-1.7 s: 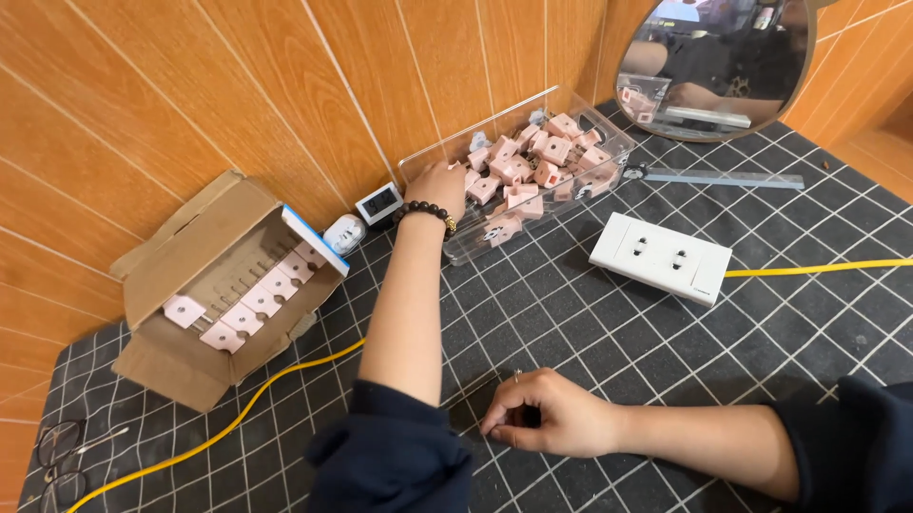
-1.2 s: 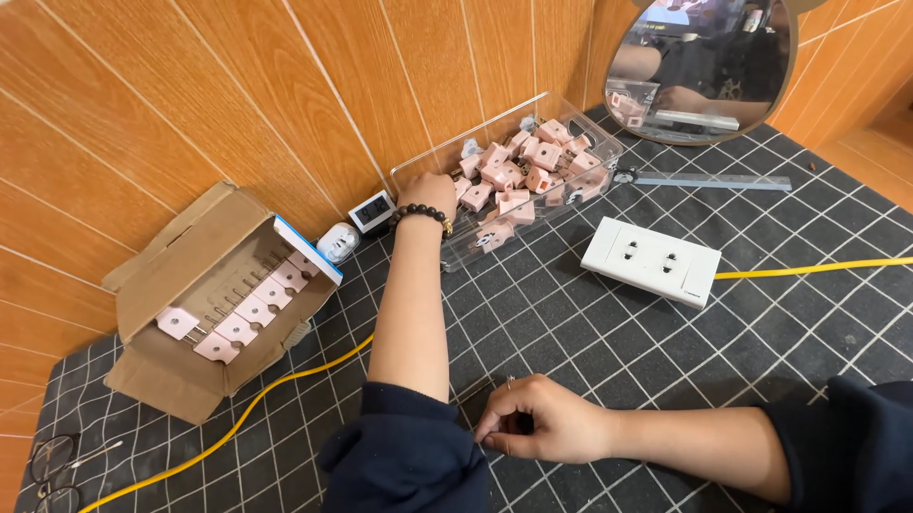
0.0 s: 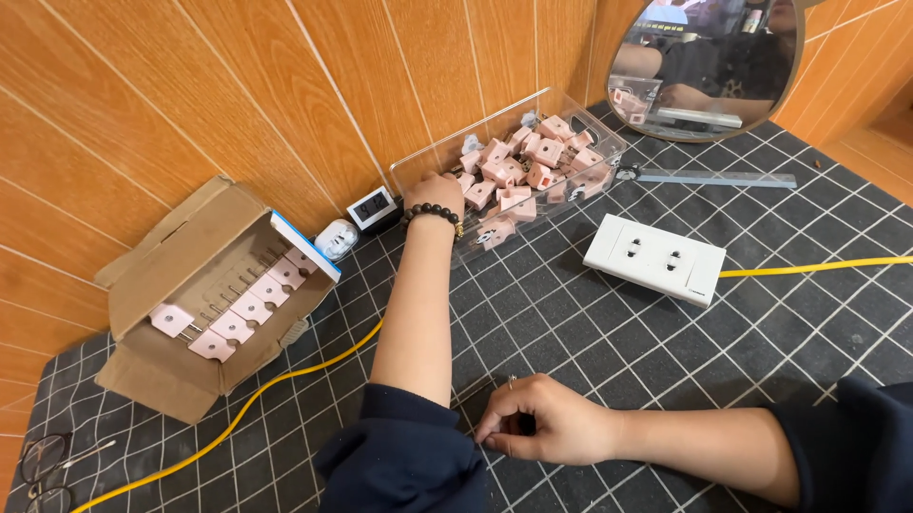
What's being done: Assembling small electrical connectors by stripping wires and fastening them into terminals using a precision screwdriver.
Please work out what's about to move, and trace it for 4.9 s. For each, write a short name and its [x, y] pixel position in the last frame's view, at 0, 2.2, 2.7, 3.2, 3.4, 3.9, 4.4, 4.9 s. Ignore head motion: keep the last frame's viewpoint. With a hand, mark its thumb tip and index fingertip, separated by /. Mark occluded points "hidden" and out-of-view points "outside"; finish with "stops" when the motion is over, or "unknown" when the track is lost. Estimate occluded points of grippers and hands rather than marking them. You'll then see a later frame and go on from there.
yellow-handled screwdriver: hidden [411, 434] [411, 434] [411, 434] [411, 434] [424, 417] [421, 391] [419, 406]
pink plug housing: hidden [490, 384] [489, 379] [493, 354] [495, 342] [499, 334] [512, 331] [508, 331]
right hand: [486, 444]/[478, 444] [493, 393]/[473, 390] [494, 387]/[473, 383] [499, 357]/[472, 355] [504, 342]/[474, 335] [518, 329]/[478, 319] [501, 352]/[487, 341] [511, 335]/[478, 330]

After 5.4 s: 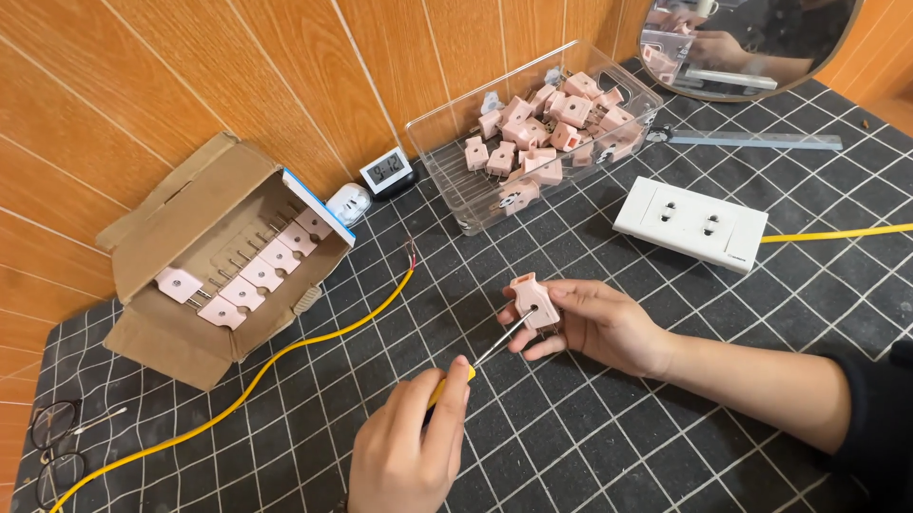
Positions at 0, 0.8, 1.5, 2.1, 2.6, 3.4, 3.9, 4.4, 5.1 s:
left hand: [463, 387]/[460, 362] [458, 392]/[455, 346] [432, 382]/[449, 360] [433, 377]/[447, 359] [429, 383]/[446, 365] [429, 385]/[443, 359] [435, 384]/[445, 363] [443, 384]/[445, 358] [439, 376]/[442, 351]
right hand: [550, 291]/[503, 298] [537, 303]/[509, 289] [534, 326]/[507, 301] [536, 321]/[508, 296] [537, 326]/[507, 302] [535, 326]/[507, 310] [534, 320]/[507, 309] stops

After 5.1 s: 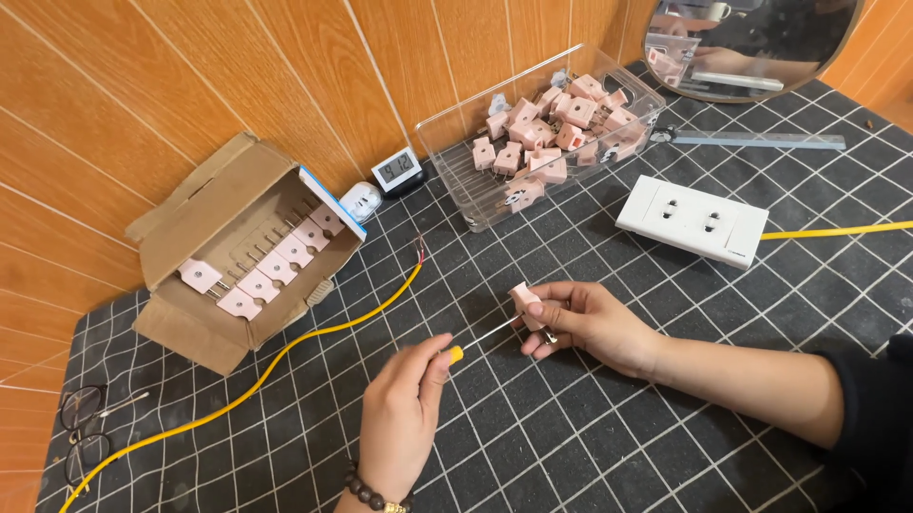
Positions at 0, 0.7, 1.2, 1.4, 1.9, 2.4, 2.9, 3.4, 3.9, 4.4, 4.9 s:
yellow-handled screwdriver: [455, 353] [449, 351] [451, 347] [443, 362] [440, 372] [462, 368] stops
pink plug housing: [525, 302] [527, 301] [529, 305] [526, 313] [532, 298] [528, 307] [544, 259] [550, 264] [550, 264] [557, 242] [572, 256]
pink plug shell half: hidden hidden hidden [548, 301] [566, 289] [561, 294] [574, 262] [577, 251] [582, 226] [583, 239] [578, 242]
left hand: [445, 360]/[448, 337] [448, 362]/[457, 333] [444, 355]/[449, 339] [430, 355]/[435, 353] [423, 366]/[430, 365] [453, 361]/[444, 375] [447, 361]/[440, 372] [450, 363]/[440, 376] stops
right hand: [531, 307]/[511, 305] [532, 308]/[514, 304] [532, 316]/[520, 305] [530, 321]/[537, 306] [541, 307]/[525, 284] [535, 310]/[524, 298] [548, 287]/[544, 253] [564, 274]/[555, 214] [564, 247]/[563, 194] [569, 252]/[574, 245] [556, 260]/[567, 256]

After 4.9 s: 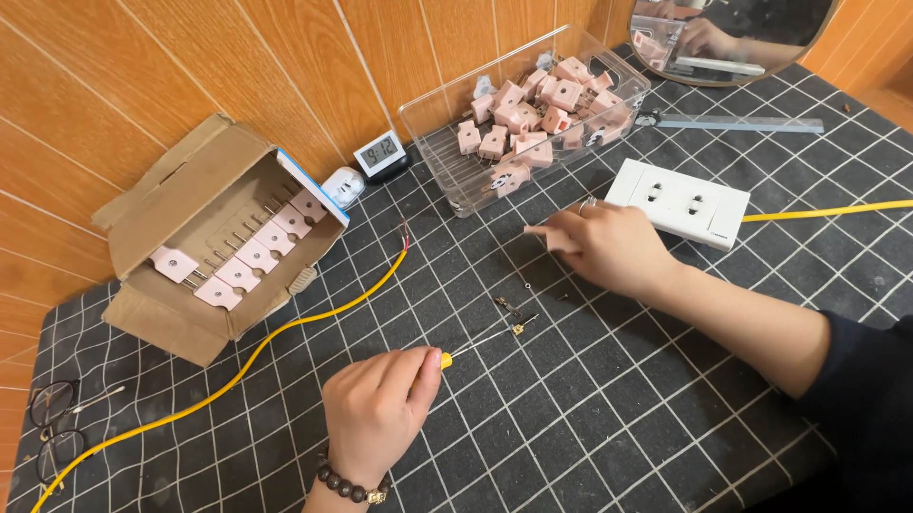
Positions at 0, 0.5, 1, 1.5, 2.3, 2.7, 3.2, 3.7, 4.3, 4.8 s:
yellow-handled screwdriver: [445, 359] [446, 360] [445, 359] [438, 357] [434, 358] [435, 359] [434, 365] [423, 363] [423, 351] [431, 356]
pink plug housing: [558, 241] [532, 254] stops
pink plug shell half: [564, 228] [560, 231] [545, 246] stops
brass plug pin: [522, 326] [522, 326] [522, 326] [522, 326] [522, 326] [529, 320] [527, 337] [525, 323] [523, 303] [536, 268]
left hand: [437, 352]/[429, 368] [438, 352]/[430, 368] [437, 352]/[427, 368] [430, 349]/[422, 364] [425, 350]/[417, 363] [423, 352]/[417, 365] [422, 354]/[417, 370] [406, 355]/[419, 355] [424, 357]/[425, 337] [438, 368]/[427, 341]
right hand: [542, 246]/[553, 242] [538, 248]/[541, 235] [536, 254]/[534, 231] [564, 307]/[558, 303] [530, 329]/[535, 322] [544, 333]/[540, 332] [547, 352]/[521, 341] [535, 342]/[519, 341] [528, 310]/[509, 289] [540, 281]/[523, 276]

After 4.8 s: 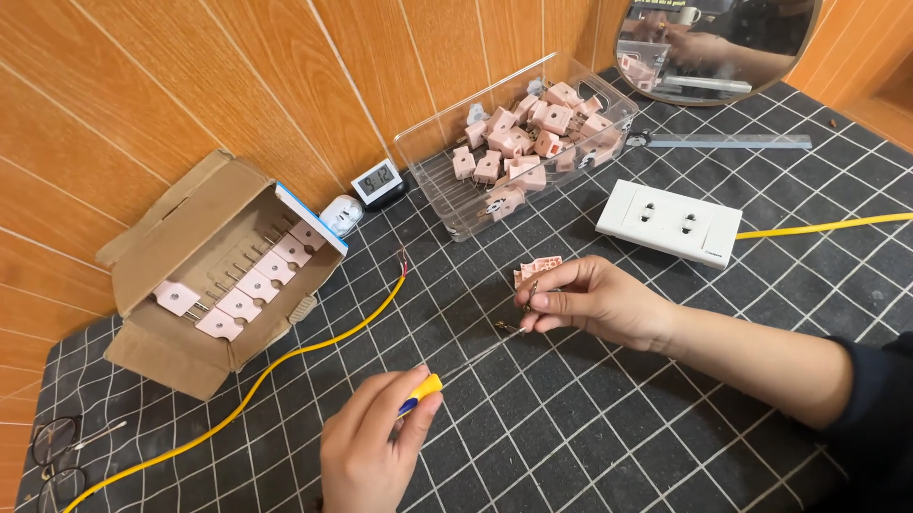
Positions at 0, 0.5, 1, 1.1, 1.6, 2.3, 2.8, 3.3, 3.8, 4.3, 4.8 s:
brass plug pin: [531, 295] [526, 316] [526, 309] [525, 313] [526, 311] [524, 313] [521, 318] [522, 327] [524, 369] stops
left hand: [437, 398]/[425, 371] [440, 393]/[449, 385] [437, 391]/[445, 365] [428, 389]/[441, 370] [431, 391]/[436, 368] [425, 389]/[431, 369] [431, 391]/[432, 375] [426, 392]/[427, 382] stops
right hand: [537, 305]/[520, 301] [534, 321]/[518, 321] [533, 317]/[520, 315] [531, 320]/[518, 318] [532, 318]/[518, 315] [530, 319]/[519, 318] [527, 323]/[516, 319] [525, 328]/[517, 320] [527, 371]/[516, 366] [522, 357]/[519, 336] [526, 354]/[515, 344]

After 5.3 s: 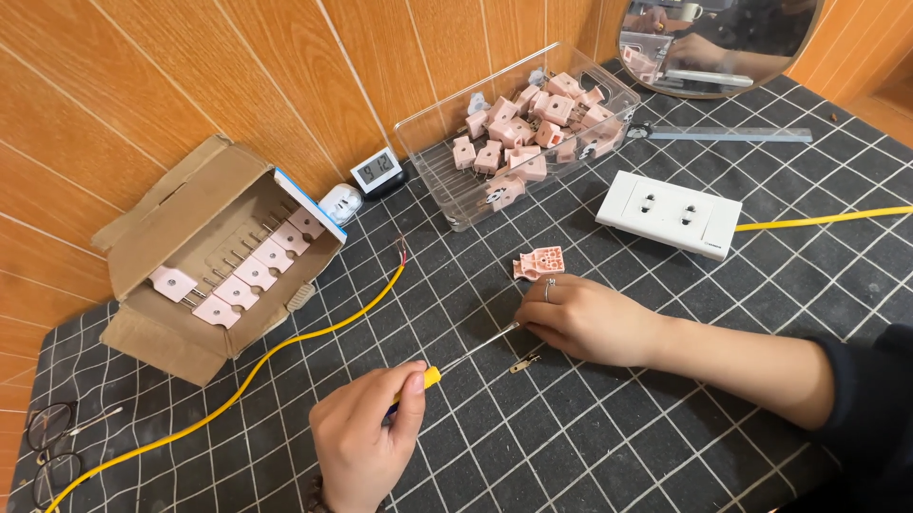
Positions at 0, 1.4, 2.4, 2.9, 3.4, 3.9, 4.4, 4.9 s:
yellow-handled screwdriver: [431, 378] [437, 362] [434, 363] [436, 371] [430, 362] stops
left hand: [417, 375]/[421, 369] [440, 374]/[434, 352] [422, 373]/[433, 351] [426, 375]/[434, 355] [428, 369]/[436, 346] [424, 367]/[431, 352] [442, 362]/[437, 341] [395, 341]/[388, 321]
right hand: [526, 330]/[518, 324] [529, 307]/[512, 303] [527, 316]/[517, 307] [525, 311]/[516, 305] [525, 310]/[516, 306] [523, 310]/[514, 305] [522, 315]/[514, 309] [520, 325]/[510, 316]

